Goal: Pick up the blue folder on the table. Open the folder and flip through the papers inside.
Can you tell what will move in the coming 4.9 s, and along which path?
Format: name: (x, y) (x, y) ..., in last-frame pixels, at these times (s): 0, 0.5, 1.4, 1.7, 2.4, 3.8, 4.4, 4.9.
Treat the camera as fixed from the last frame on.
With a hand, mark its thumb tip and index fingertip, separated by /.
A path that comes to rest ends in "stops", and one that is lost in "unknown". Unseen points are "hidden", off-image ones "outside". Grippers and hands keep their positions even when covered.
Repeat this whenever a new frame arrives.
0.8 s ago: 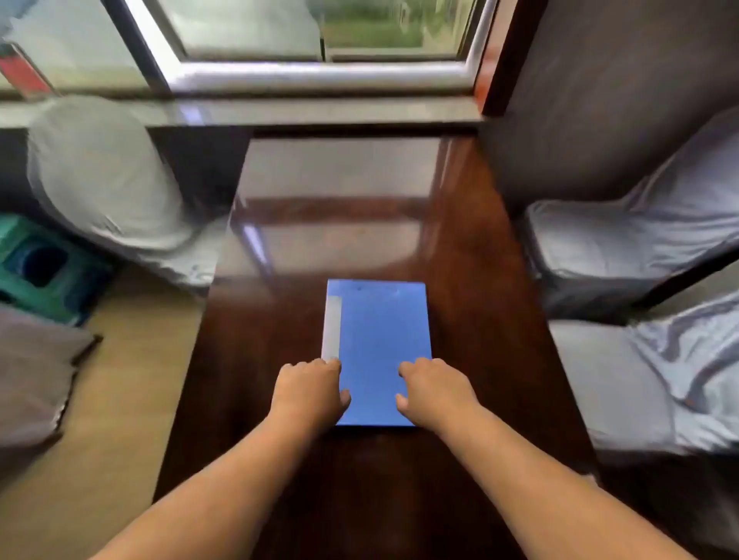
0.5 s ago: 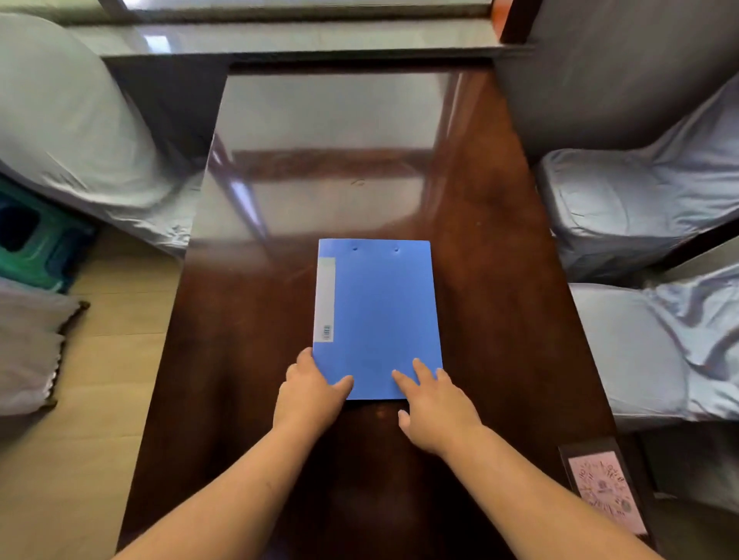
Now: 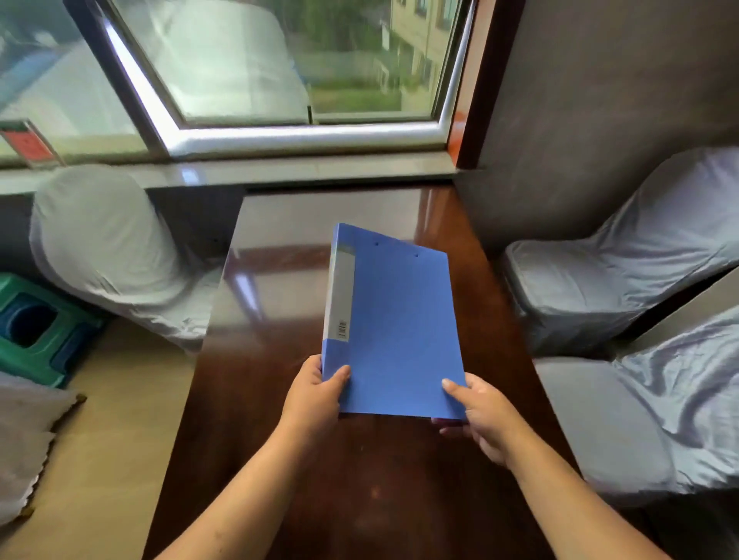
blue plastic folder: (394, 324) (421, 134) (302, 99) (305, 110) (292, 82) (315, 44) (252, 40) (277, 15)
printed drink menu pages: hidden hidden (474, 99) (455, 86) (383, 56) (339, 26) outside outside
left hand: (344, 370)/(340, 361) (404, 302)/(277, 119) (230, 218)/(285, 294) (387, 246)/(342, 258) (207, 129)/(227, 170) (158, 146)/(193, 178) (466, 213)/(402, 151) (280, 91)/(288, 149)
right hand: (445, 384)/(440, 379) (523, 221)/(509, 187) (580, 200)/(543, 181) (553, 201)/(522, 183) (581, 179)/(540, 163) (611, 148)/(561, 125) (569, 128)/(510, 127) (618, 132)/(568, 108)

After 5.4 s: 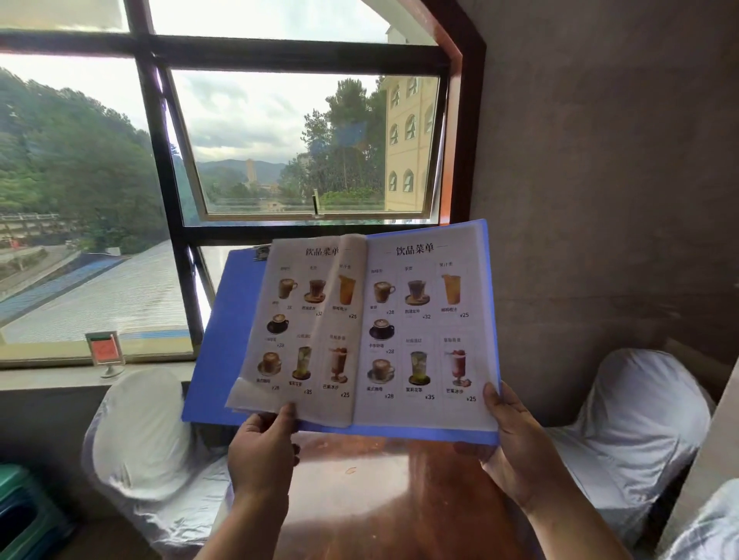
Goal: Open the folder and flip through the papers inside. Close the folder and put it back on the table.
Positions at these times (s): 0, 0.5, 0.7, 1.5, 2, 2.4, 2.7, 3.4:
blue plastic folder: (346, 335) (346, 334) (332, 331) (384, 336) (391, 371) outside outside outside
left hand: (290, 404)/(294, 418) (281, 403)/(279, 424) (280, 400)/(276, 394) (325, 401)/(299, 369) (346, 439)/(331, 430) outside outside outside
right hand: (484, 388)/(464, 372) (487, 387)/(467, 373) (481, 387)/(461, 374) (452, 391)/(436, 373) (458, 412)/(446, 400) outside outside outside

